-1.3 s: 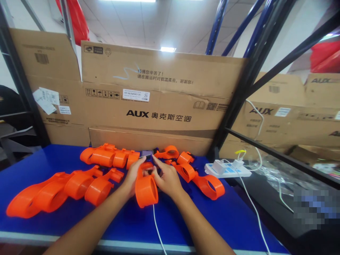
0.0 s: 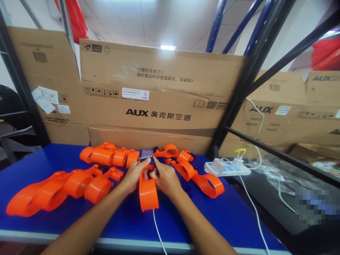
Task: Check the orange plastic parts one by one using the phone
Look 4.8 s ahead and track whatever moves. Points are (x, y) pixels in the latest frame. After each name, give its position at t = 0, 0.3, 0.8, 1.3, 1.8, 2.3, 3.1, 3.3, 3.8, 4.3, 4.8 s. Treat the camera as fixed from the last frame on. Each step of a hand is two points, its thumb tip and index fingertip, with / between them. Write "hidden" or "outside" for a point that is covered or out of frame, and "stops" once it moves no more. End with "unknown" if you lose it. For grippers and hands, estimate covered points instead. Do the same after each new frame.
orange plastic tape dispenser: (148, 190) (147, 188) (148, 191) (147, 192) (141, 190) (141, 187) (144, 190) (140, 186) (130, 176) (141, 188) (145, 195)
small dark metal blade: (146, 159) (145, 157) (147, 157) (147, 157) (146, 157) (145, 156) (148, 159) (154, 157) (154, 169) hidden hidden
left hand: (150, 158)/(149, 171) (149, 156)/(149, 167) (150, 159)/(149, 170) (149, 159)/(147, 174) (146, 154)/(143, 174) (142, 152)/(142, 171) (146, 154)/(145, 171) (139, 150)/(139, 170) (123, 146)/(128, 156) (140, 150)/(139, 171) (152, 160)/(149, 170)
right hand: (155, 170)/(151, 155) (155, 168)/(151, 154) (154, 167)/(153, 156) (155, 166)/(151, 156) (174, 151)/(168, 155) (174, 151)/(174, 151) (154, 166)/(150, 157) (158, 161)/(156, 155) (157, 171)/(156, 168) (157, 162)/(155, 162) (155, 161)/(153, 163)

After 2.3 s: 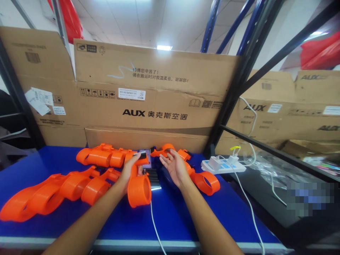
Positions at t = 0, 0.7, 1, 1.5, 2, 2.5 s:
orange plastic tape dispenser: (139, 187) (142, 190) (138, 186) (127, 177) (138, 188) (143, 195)
small dark metal blade: (142, 156) (146, 159) (151, 157) (152, 168) hidden hidden
left hand: (140, 153)/(139, 171) (144, 155)/(142, 171) (136, 151)/(137, 170) (120, 147)/(125, 156) (137, 150)/(136, 171) (149, 160)/(147, 170)
right hand: (171, 150)/(171, 150) (151, 166)/(147, 157) (155, 160)/(153, 155) (154, 171)/(153, 168) (155, 162)/(153, 162) (152, 161)/(150, 162)

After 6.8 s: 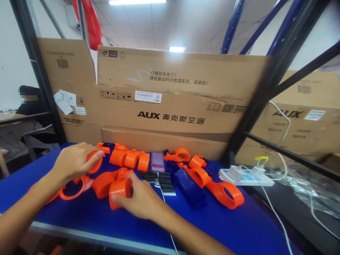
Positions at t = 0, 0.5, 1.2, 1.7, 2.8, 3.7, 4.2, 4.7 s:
orange plastic tape dispenser: (121, 191) (122, 196) (115, 194) (110, 185) stops
orange plastic tape dispenser: (95, 160) (90, 151) (126, 159) (170, 164) (168, 177) (168, 181) (160, 188) (156, 187)
blue protective film: (106, 154) (105, 149) (137, 155) (178, 152) hidden hidden hidden hidden
small dark metal blade: (107, 145) (104, 134) (139, 137) (176, 146) (174, 152) (172, 153) (161, 156) (158, 156)
left hand: (102, 153)/(98, 152) (83, 139)/(90, 141) (122, 149)/(127, 149) (182, 171)/(177, 159) (133, 155)/(136, 159) (156, 156)/(160, 156) (155, 158)/(157, 159) (156, 160)/(155, 162)
right hand: (116, 198)/(124, 185) (116, 205)/(127, 187) (121, 197)/(127, 183) (173, 149)/(173, 147) (172, 154)/(172, 152) (170, 156)/(168, 153) (161, 166)/(161, 154) (160, 167)/(163, 172)

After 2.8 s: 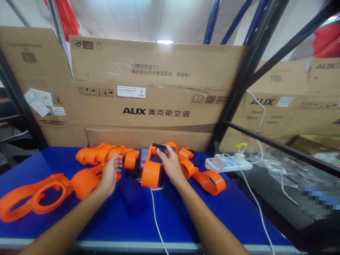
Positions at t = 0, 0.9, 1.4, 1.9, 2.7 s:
orange plastic tape dispenser: (151, 171) (150, 176) (145, 184) (141, 183) (144, 184)
small dark metal blade: (159, 146) (157, 148) (146, 151) (144, 152) (143, 152)
left hand: (119, 153)/(123, 157) (142, 152)/(146, 152) (140, 154)/(143, 154) (141, 156)/(141, 158) (142, 158)/(143, 159)
right hand: (157, 148)/(157, 146) (154, 151)/(153, 148) (146, 161)/(147, 149) (146, 163)/(149, 167) (151, 165)/(154, 171)

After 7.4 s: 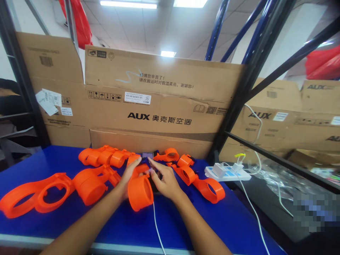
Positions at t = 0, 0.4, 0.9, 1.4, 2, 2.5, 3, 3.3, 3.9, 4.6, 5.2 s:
orange plastic tape dispenser: (140, 190) (146, 192) (144, 196) (141, 195) (143, 198) (142, 198) (142, 199) (140, 199) (134, 194) (136, 197) (140, 199)
right hand: (151, 170)/(148, 158) (153, 172)/(148, 158) (151, 177)/(148, 160) (151, 174)/(148, 159) (151, 173)/(148, 157) (151, 172)/(149, 155) (151, 172)/(149, 155) (152, 172)/(148, 158) (170, 155)/(169, 151) (165, 160)/(166, 157) (162, 158)/(160, 157)

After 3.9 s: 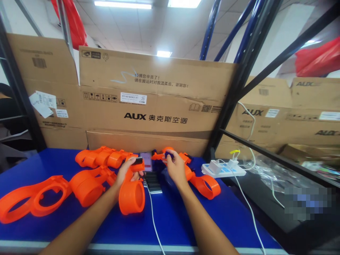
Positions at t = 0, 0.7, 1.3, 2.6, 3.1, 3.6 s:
orange plastic tape dispenser: (131, 193) (133, 196) (138, 198) (131, 192) (139, 201) (140, 199)
small dark metal blade: (138, 161) (140, 164) (143, 166) hidden hidden hidden
left hand: (135, 155)/(138, 169) (139, 158)/(141, 171) (142, 161)/(143, 168) (129, 152)/(138, 162) (141, 161)/(147, 167) (142, 162)/(146, 167)
right hand: (167, 153)/(165, 150) (163, 159)/(164, 156) (158, 157)/(157, 156) (155, 171)/(153, 170) (150, 165)/(147, 164) (148, 164)/(147, 165)

